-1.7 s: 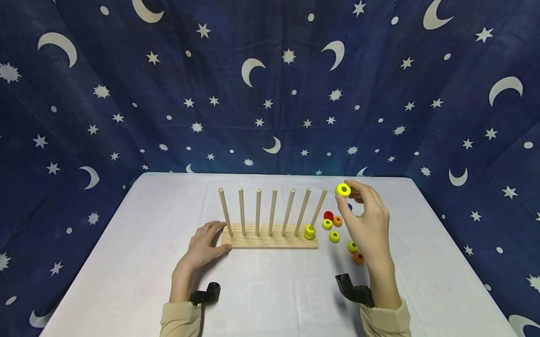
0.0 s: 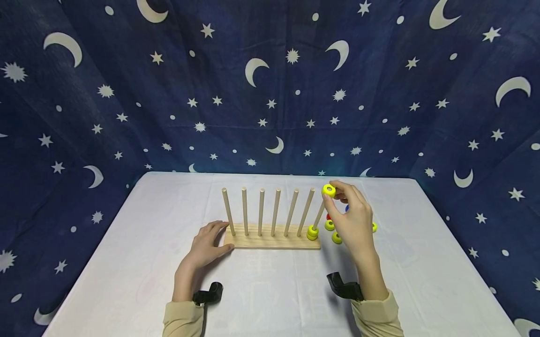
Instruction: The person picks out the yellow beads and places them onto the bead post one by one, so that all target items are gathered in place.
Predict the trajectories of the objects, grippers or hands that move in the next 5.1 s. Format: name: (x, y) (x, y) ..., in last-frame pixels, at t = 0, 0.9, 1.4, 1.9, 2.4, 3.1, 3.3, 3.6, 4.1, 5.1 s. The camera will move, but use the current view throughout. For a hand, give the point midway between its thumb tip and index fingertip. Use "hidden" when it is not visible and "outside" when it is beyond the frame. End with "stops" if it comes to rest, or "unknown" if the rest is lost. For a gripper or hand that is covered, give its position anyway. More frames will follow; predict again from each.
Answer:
yellow bead: (329, 190) (314, 227) stops
right hand: (330, 190) (334, 193) (340, 202) (345, 214) (351, 226) (357, 242) (358, 245) stops

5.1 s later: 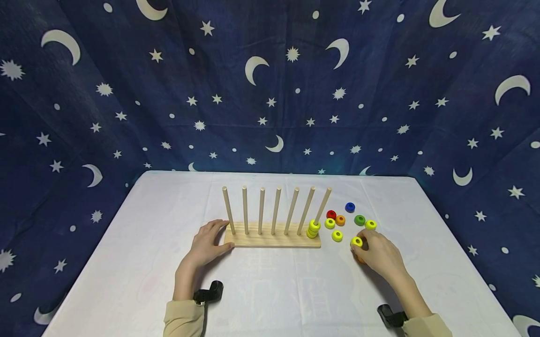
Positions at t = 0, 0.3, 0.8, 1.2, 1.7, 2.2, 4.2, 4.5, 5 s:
yellow bead: (356, 242) (356, 238) (356, 229) (355, 223) (352, 215) (349, 207) (332, 187) stops
right hand: (358, 246) (357, 241) (358, 231) (357, 224) (353, 217) (350, 209) (333, 188) stops

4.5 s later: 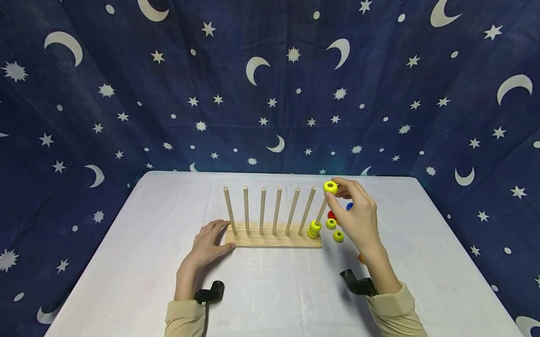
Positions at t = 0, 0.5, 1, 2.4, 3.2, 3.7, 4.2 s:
yellow bead: (331, 187) (330, 190) (329, 191) (317, 222) stops
right hand: (332, 189) (332, 191) (332, 192) (344, 210) (342, 222) (342, 228) (340, 235)

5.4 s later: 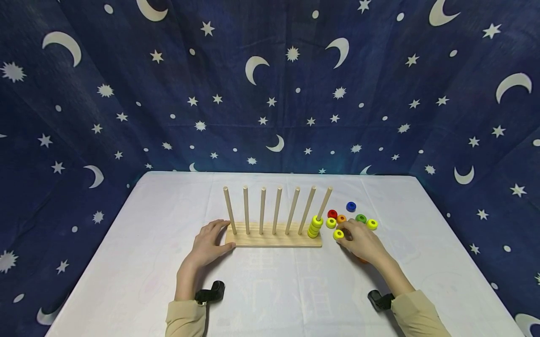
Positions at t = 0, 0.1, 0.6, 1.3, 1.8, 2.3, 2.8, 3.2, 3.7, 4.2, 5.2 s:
yellow bead: (338, 234) (338, 234) (339, 234) (339, 231) (339, 228) (339, 223) (340, 217) (341, 212) (340, 206) (341, 196) (336, 187)
right hand: (340, 237) (340, 237) (340, 237) (341, 234) (341, 230) (340, 225) (341, 219) (343, 214) (343, 207) (344, 198) (337, 187)

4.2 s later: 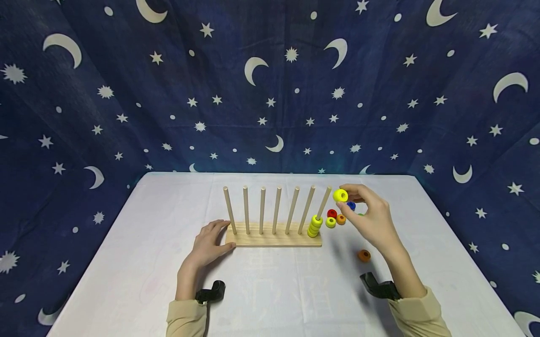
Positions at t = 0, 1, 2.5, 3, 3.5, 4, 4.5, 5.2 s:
yellow bead: (340, 196) (335, 187) (329, 189) (318, 217) stops
right hand: (343, 198) (336, 186) (334, 188) (336, 189) (344, 196) (341, 204) (334, 213) (331, 220)

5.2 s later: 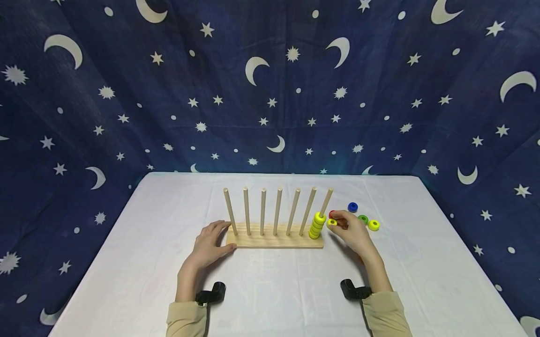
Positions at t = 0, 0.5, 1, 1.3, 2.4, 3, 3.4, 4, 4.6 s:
yellow bead: (332, 223) (330, 225) (329, 226) (329, 227) (331, 224) (334, 217) (338, 212) (344, 206) (349, 203)
right hand: (333, 222) (330, 225) (330, 227) (331, 228) (332, 224) (336, 218) (340, 212) (345, 206) (350, 203)

